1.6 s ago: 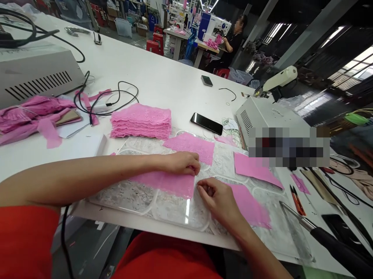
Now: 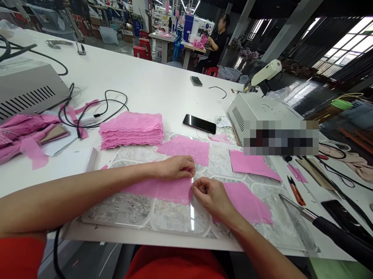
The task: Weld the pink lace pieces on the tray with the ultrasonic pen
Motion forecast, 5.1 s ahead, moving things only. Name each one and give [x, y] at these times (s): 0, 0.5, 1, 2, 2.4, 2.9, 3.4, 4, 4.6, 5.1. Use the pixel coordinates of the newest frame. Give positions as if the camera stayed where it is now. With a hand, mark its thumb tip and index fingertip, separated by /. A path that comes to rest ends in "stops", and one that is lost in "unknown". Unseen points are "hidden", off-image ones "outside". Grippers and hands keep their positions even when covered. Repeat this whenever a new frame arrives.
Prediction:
left hand: [190, 175]/[190, 179] [190, 174]/[189, 178] [193, 170]/[190, 175] [210, 186]/[217, 188] [243, 214]/[257, 203] [243, 218]/[271, 205] [250, 221]/[269, 211] [258, 218]/[268, 216] [258, 217]/[266, 215] [262, 216]/[272, 214]
right hand: [195, 188]/[195, 195] [195, 189]/[197, 197] [196, 190]/[195, 194] [261, 192]/[254, 192] [293, 225]/[287, 218] [288, 216]/[283, 219] [285, 212]/[283, 214] [294, 222]/[293, 218] [283, 220]/[281, 210] [292, 229]/[292, 220]

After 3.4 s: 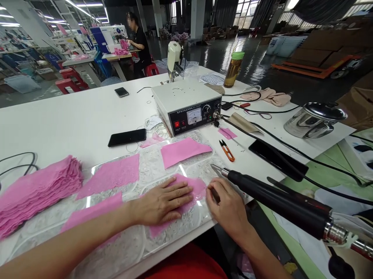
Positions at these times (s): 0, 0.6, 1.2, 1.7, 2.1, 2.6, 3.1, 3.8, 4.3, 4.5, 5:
black ultrasonic welding pen: [283, 201] [283, 201] [283, 201] [283, 201] [283, 201] [283, 201] [283, 201] [283, 201] [283, 201] [283, 201] [308, 192]
left hand: [181, 219]/[196, 197] [183, 213]/[197, 202] [186, 211]/[196, 202] [187, 208]/[199, 198] [189, 210]/[203, 200] [189, 212]/[205, 202] [189, 209]/[205, 205] [188, 208]/[207, 207] [190, 207]/[209, 205] [189, 207]/[208, 205] [189, 208]/[206, 207]
right hand: [210, 188]/[208, 191] [215, 194]/[211, 193] [210, 196]/[206, 189] [218, 201]/[213, 194] [217, 200]/[212, 194] [217, 201]/[213, 194] [218, 200]/[211, 192] [218, 200]/[208, 185] [228, 202]/[224, 194] [241, 200]/[255, 185] [293, 188]/[276, 172]

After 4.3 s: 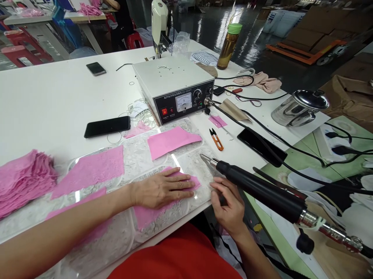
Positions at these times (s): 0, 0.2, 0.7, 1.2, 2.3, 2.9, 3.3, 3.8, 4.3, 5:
black ultrasonic welding pen: [263, 190] [263, 190] [286, 184] [286, 199] [285, 198] [216, 225] [170, 262] outside outside outside
left hand: [178, 199]/[197, 195] [177, 199]/[196, 195] [177, 200]/[194, 197] [178, 200]/[194, 198] [178, 199]/[192, 193] [128, 225]/[150, 214] [125, 237]/[148, 225] [125, 238]/[149, 228] [126, 236]/[149, 224] [85, 261]/[105, 233]
right hand: [215, 191]/[211, 184] [227, 189]/[240, 174] [275, 179]/[261, 164] [271, 193]/[259, 180] [263, 191]/[256, 182] [232, 220]/[217, 199] [189, 241]/[178, 220] [167, 248]/[159, 231] [160, 253]/[159, 239] [128, 257]/[122, 236]

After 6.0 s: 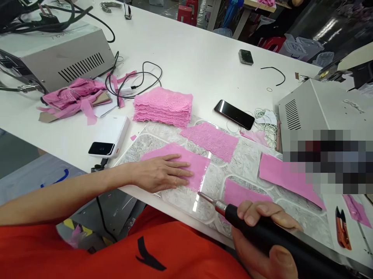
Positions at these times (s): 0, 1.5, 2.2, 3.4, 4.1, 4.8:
black ultrasonic welding pen: [294, 250] [297, 246] [212, 184] [229, 177] [203, 176] [302, 191]
left hand: [175, 187]/[190, 186] [173, 186]/[189, 183] [132, 159]/[152, 158] [154, 152]/[170, 151] [158, 149]/[173, 153] [160, 148]/[177, 153]
right hand: [281, 244]/[279, 222] [271, 232]/[272, 220] [186, 172]/[191, 158] [201, 166]/[206, 152] [185, 169]/[190, 153] [257, 172]/[266, 161]

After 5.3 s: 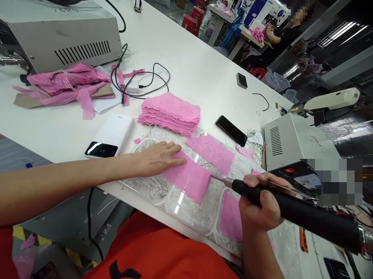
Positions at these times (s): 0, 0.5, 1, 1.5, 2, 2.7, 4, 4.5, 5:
black ultrasonic welding pen: [300, 211] [299, 210] [296, 208] [285, 207] [241, 187] [211, 181] [202, 181] stops
left hand: [169, 158]/[184, 162] [169, 158]/[184, 160] [166, 158]/[182, 158] [153, 150]/[172, 154] [129, 155]/[153, 159] [128, 159]/[153, 166] [134, 162]/[151, 167] stops
right hand: [262, 190]/[271, 181] [261, 190]/[269, 180] [260, 188]/[269, 180] [262, 192]/[270, 182] [222, 179]/[227, 162] [179, 175]/[184, 157] [171, 175]/[177, 159] stops

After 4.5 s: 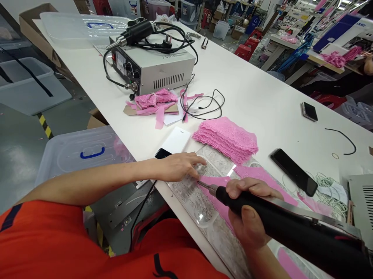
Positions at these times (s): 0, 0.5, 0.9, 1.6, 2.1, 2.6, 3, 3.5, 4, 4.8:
black ultrasonic welding pen: [294, 229] [295, 230] [296, 230] outside hidden hidden hidden hidden hidden hidden
left hand: [186, 171]/[197, 181] [186, 170]/[197, 182] [186, 170]/[197, 182] [208, 197]/[217, 202] [240, 244]/[252, 237] [233, 240]/[250, 234] [235, 242]/[255, 237] stops
right hand: [241, 204]/[254, 194] [241, 204]/[255, 193] [240, 201]/[251, 198] [366, 248]/outside outside outside outside outside outside outside

